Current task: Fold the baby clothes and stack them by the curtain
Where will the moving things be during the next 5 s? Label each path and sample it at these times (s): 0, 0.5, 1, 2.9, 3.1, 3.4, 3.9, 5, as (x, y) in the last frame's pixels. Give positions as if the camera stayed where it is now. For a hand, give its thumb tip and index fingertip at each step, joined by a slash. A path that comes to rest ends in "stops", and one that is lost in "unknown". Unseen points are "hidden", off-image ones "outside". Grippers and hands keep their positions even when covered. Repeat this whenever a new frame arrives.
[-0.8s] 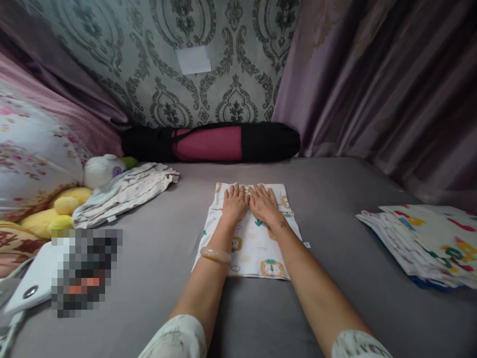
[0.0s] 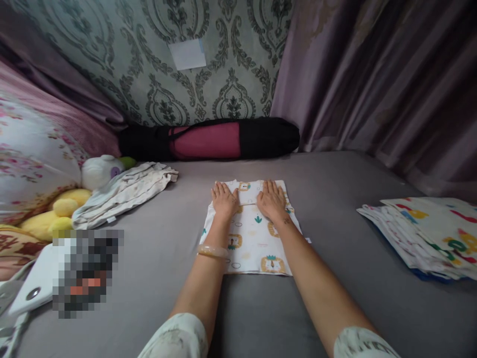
white lion-print baby shirt: (250, 225) (250, 225) (250, 225) (251, 230) (252, 226) (252, 230) (252, 223) (251, 198)
left hand: (235, 189)/(222, 184) (227, 189)/(216, 184) (243, 201)/(235, 188) (198, 268)/(208, 263) unknown
right hand: (262, 193)/(265, 182) (272, 189)/(278, 182) (253, 205)/(250, 193) (310, 272)/(299, 270) (313, 271)/(301, 270) (313, 270)/(301, 270) (315, 255)/(306, 255) (286, 181)/(288, 182)

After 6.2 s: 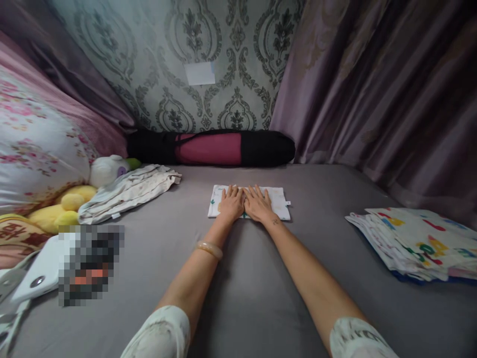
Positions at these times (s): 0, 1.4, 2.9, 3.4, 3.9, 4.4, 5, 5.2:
left hand: (244, 198)/(243, 189) (237, 196)/(229, 188) (242, 194)/(239, 186) (246, 199)/(243, 190) (226, 194)/(229, 190) (215, 189)/(218, 181) (205, 187)/(210, 183) (204, 187)/(210, 182)
right hand: (246, 200)/(243, 189) (253, 198)/(254, 189) (254, 195)/(256, 187) (251, 198)/(253, 190) (243, 199)/(244, 190) (231, 198)/(236, 188) (220, 197)/(226, 187) (217, 195)/(222, 186)

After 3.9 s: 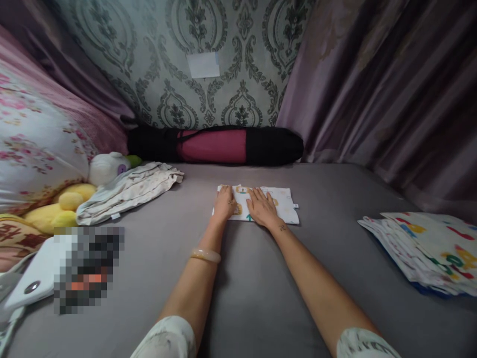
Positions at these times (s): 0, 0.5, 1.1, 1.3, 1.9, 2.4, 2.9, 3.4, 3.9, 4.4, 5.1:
left hand: (231, 195)/(234, 190) (219, 189)/(222, 181) (208, 188)/(213, 183) (208, 187)/(214, 183) (219, 185)/(223, 181) (245, 200)/(246, 191) (247, 197)/(242, 189) (239, 195)/(233, 188) (231, 193)/(226, 187) (248, 202)/(241, 191) (237, 191)/(235, 187)
right hand: (248, 201)/(250, 191) (236, 199)/(242, 188) (225, 198)/(231, 188) (221, 196)/(226, 187) (225, 195)/(226, 185) (250, 202)/(249, 191) (261, 198)/(263, 187) (268, 196)/(275, 188) (275, 196)/(282, 190) (261, 201)/(266, 190) (270, 192)/(268, 190)

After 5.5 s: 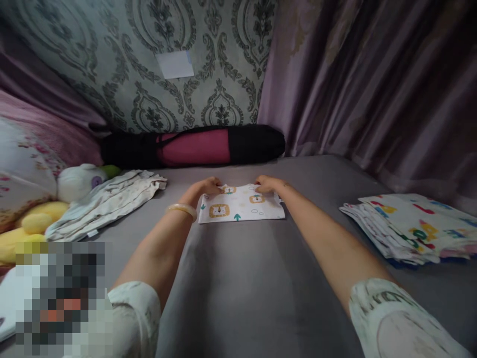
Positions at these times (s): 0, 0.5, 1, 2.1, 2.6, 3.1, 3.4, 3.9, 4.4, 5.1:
white lion-print baby shirt: (241, 203) (242, 200) (249, 231) (249, 238) stops
left hand: (222, 193)/(221, 190) (218, 185)/(219, 183) (214, 224)/(224, 218) (245, 233)/(244, 220) (247, 232)/(243, 217) (241, 233)/(234, 219) (236, 231)/(228, 219) (222, 226)/(216, 218) unknown
right hand: (257, 192)/(254, 188) (270, 186)/(265, 182) (295, 225)/(276, 223) (248, 237)/(245, 220) (253, 232)/(249, 217) (261, 229)/(261, 215) (265, 225)/(267, 212) (268, 223)/(273, 211) (252, 231)/(254, 216) (219, 232)/(224, 217)

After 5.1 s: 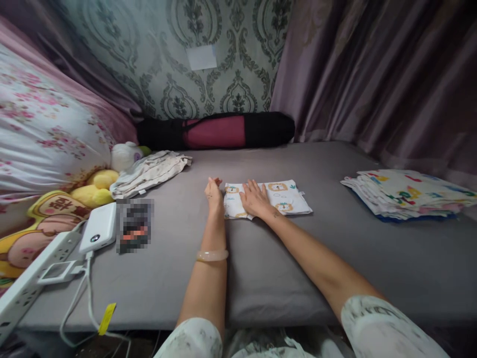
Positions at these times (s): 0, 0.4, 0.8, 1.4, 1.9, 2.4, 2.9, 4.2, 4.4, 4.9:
left hand: (209, 179)/(219, 179) (207, 179)/(218, 179) (206, 179)/(217, 179) (243, 185)/(244, 180) (259, 198)/(254, 190) (257, 197)/(250, 189) (245, 192)/(236, 186) (234, 218)/(236, 219) (229, 219)/(236, 218) (228, 197)/(221, 202)
right hand: (240, 193)/(243, 185) (230, 195)/(233, 187) (221, 198)/(223, 187) (254, 188)/(253, 178) (262, 198)/(258, 188) (269, 196)/(267, 188) (282, 189)/(284, 182) (307, 214)/(293, 211) (310, 212)/(291, 208) (298, 193)/(300, 200)

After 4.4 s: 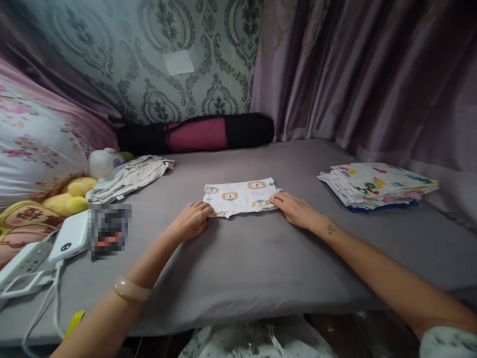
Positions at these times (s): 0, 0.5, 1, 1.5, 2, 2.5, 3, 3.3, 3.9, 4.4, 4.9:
white lion-print baby shirt: (241, 197) (242, 198) (242, 197) (244, 195) (311, 170) (396, 161) (394, 166) (383, 170) (380, 172) (378, 176) (378, 176)
left hand: (206, 218)/(214, 217) (207, 197)/(202, 202) (213, 196)/(207, 200) (219, 184)/(212, 188) (287, 156)/(278, 161) (360, 153)/(348, 161) (361, 167)/(349, 173) (352, 177)/(343, 182) (366, 190)/(351, 191) (362, 201)/(359, 189) (293, 195)/(294, 190)
right hand: (286, 207)/(268, 204) (276, 189)/(279, 196) (272, 192)/(275, 195) (274, 189)/(275, 190) (349, 165)/(349, 165) (437, 152)/(434, 149) (441, 150)/(438, 145) (439, 149)/(431, 147) (416, 165)/(409, 163) (399, 163)/(402, 165) (360, 163)/(361, 161)

